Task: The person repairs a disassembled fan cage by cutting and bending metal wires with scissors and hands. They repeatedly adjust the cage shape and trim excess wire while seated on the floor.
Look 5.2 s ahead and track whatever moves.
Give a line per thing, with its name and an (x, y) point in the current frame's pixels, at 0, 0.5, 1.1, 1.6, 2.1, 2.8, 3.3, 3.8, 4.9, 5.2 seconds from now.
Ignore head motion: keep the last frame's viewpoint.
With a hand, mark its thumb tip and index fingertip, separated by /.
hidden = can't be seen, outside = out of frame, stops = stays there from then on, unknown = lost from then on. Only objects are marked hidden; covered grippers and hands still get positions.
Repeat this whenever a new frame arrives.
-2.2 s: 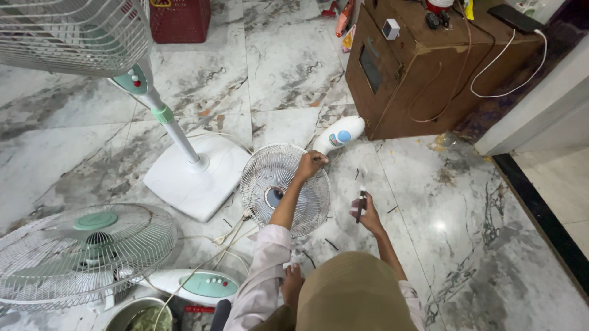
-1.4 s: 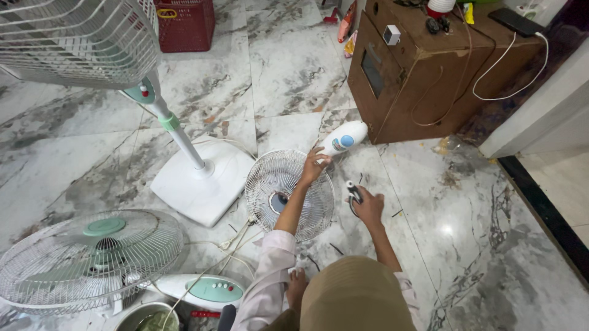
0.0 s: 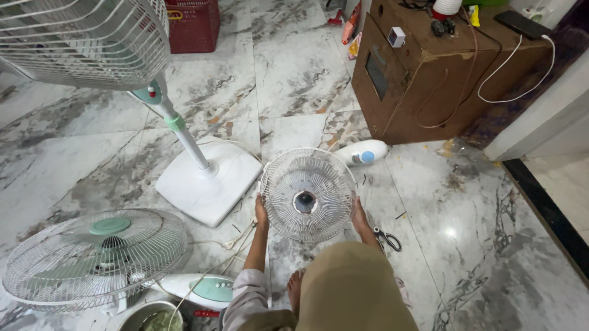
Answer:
small white fan with wire cage and blue dial: (309, 192) (312, 199) (323, 200) (324, 202) (325, 202) (326, 202) (327, 200) (334, 200) (344, 189) (340, 189)
left hand: (256, 188)/(265, 188) (260, 192)/(264, 191) (274, 195)/(277, 192) (277, 204)/(278, 203) (279, 205)/(279, 204) (281, 204)/(282, 203) (279, 206)/(281, 202) (288, 206)/(289, 200) (300, 205)/(300, 201) (296, 210)/(296, 206)
right hand: (358, 189)/(345, 186) (363, 194)/(347, 191) (373, 198)/(361, 196) (369, 205)/(367, 201) (369, 208)/(368, 202) (335, 250)/(333, 245) (313, 232)/(312, 226) (299, 213)/(299, 208) (309, 210)/(309, 203) (306, 208)/(306, 200)

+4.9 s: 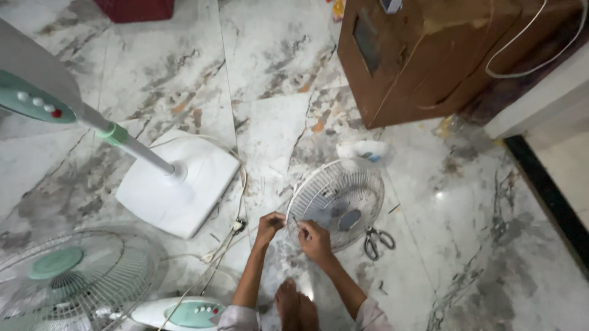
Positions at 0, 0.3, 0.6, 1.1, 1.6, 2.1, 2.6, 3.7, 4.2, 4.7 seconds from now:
small white fan with wire cage and blue dial: (337, 201) (333, 201) (341, 203) (347, 204) (345, 205) (347, 203) (345, 202) (351, 198) (359, 194) (360, 193)
left hand: (289, 219)/(289, 215) (285, 223)/(284, 219) (290, 228)/(287, 213) (291, 222)/(293, 215) (292, 223)/(294, 214) (287, 222)/(290, 215) (286, 216)/(288, 216) (300, 221)/(298, 214) (320, 226)/(316, 219) (323, 226)/(321, 219)
right hand: (299, 230)/(298, 222) (295, 231)/(294, 221) (299, 229)/(295, 222) (303, 232)/(299, 227) (302, 232)/(297, 228) (301, 233)/(295, 231) (299, 230)/(296, 228) (314, 228)/(312, 226) (327, 230)/(330, 230) (327, 230)/(330, 231)

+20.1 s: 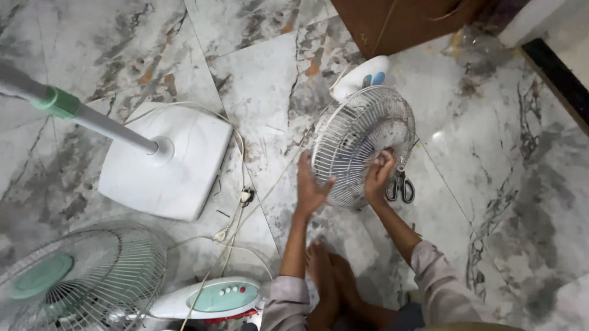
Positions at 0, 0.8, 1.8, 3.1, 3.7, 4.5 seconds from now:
small white fan with wire cage and blue dial: (363, 143) (334, 148) (325, 154) (318, 158) (308, 161) (306, 155)
left hand: (336, 177)/(305, 152) (350, 124)/(333, 98) (288, 130)/(275, 120) (316, 172)/(329, 144) (293, 152)/(305, 121) (237, 166)/(252, 158)
right hand: (377, 161)/(381, 154) (325, 179)/(325, 166) (378, 129)/(376, 127) (362, 128)/(362, 125) (361, 138)/(360, 136) (368, 126)/(364, 130)

